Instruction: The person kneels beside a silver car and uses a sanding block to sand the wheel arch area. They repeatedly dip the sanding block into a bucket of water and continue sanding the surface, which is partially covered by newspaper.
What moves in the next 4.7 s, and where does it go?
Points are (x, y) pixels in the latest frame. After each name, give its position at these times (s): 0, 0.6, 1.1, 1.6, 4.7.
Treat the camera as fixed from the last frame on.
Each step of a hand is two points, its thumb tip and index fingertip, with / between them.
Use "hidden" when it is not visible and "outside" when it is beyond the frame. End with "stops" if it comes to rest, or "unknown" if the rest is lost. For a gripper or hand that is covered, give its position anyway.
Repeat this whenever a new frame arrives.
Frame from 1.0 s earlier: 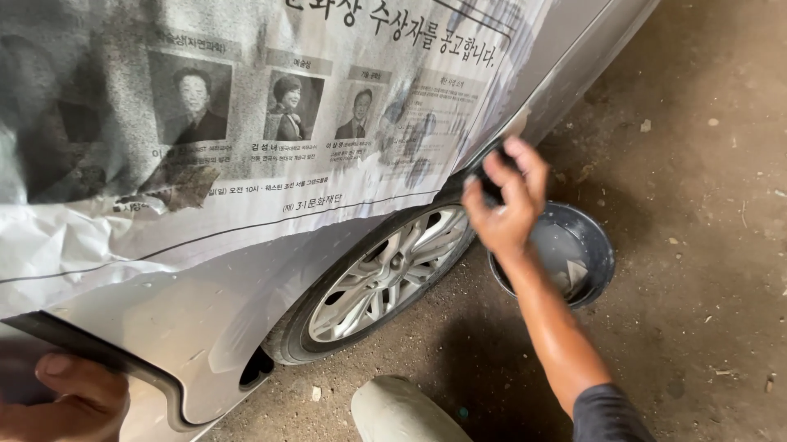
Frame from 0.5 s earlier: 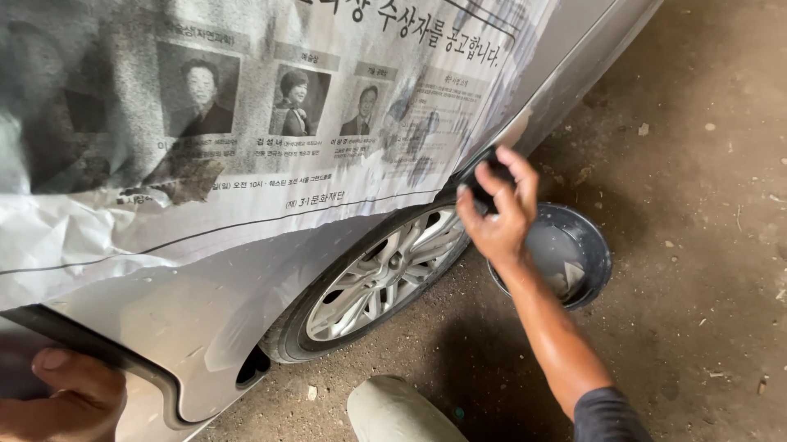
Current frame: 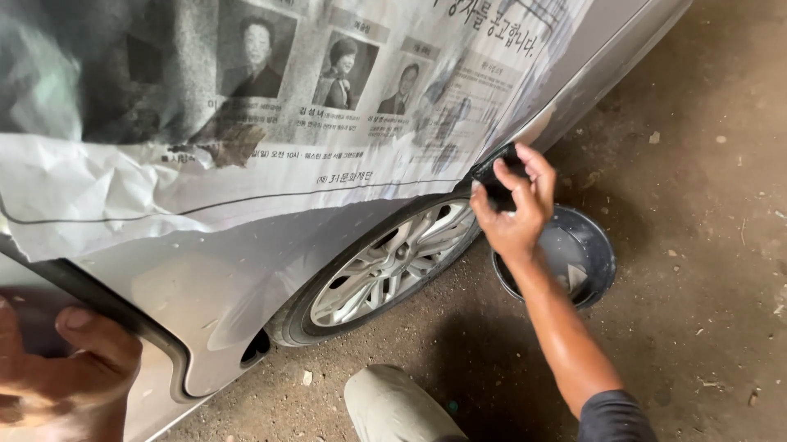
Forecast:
black sanding block: (499, 174) (529, 158) (489, 175) (515, 161) (568, 106)
left hand: (56, 338)/(1, 324) (61, 333)/(9, 319) (56, 327)/(10, 335) (67, 332)/(28, 333) (70, 326)/(15, 340)
right hand: (479, 181)/(495, 169) (499, 165)/(516, 148) (477, 177)/(494, 160) (510, 152)/(527, 137) (542, 122)/(569, 102)

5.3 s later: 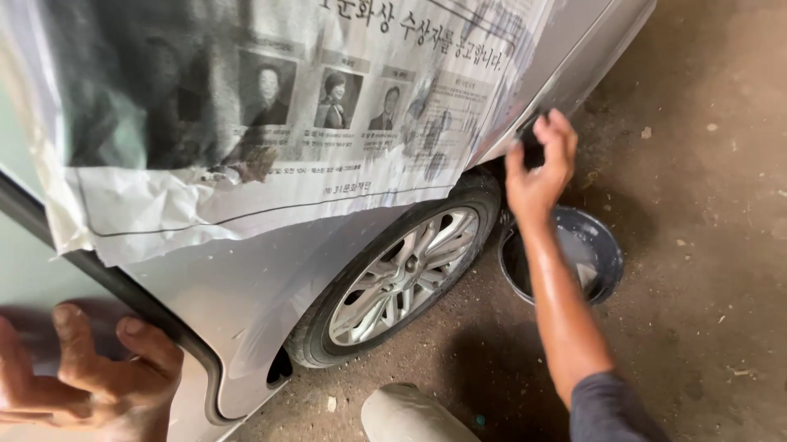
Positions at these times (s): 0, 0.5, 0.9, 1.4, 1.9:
black sanding block: (531, 139) (517, 161) (511, 164) (515, 154) (496, 169)
left hand: (119, 342)/(61, 323) (120, 344)/(57, 320) (121, 343)/(57, 322) (108, 349)/(46, 337) (88, 366)/(38, 352)
right hand: (502, 158)/(523, 138) (495, 166)/(513, 147) (494, 170)/(511, 158) (486, 170)/(503, 157) (486, 166)/(503, 150)

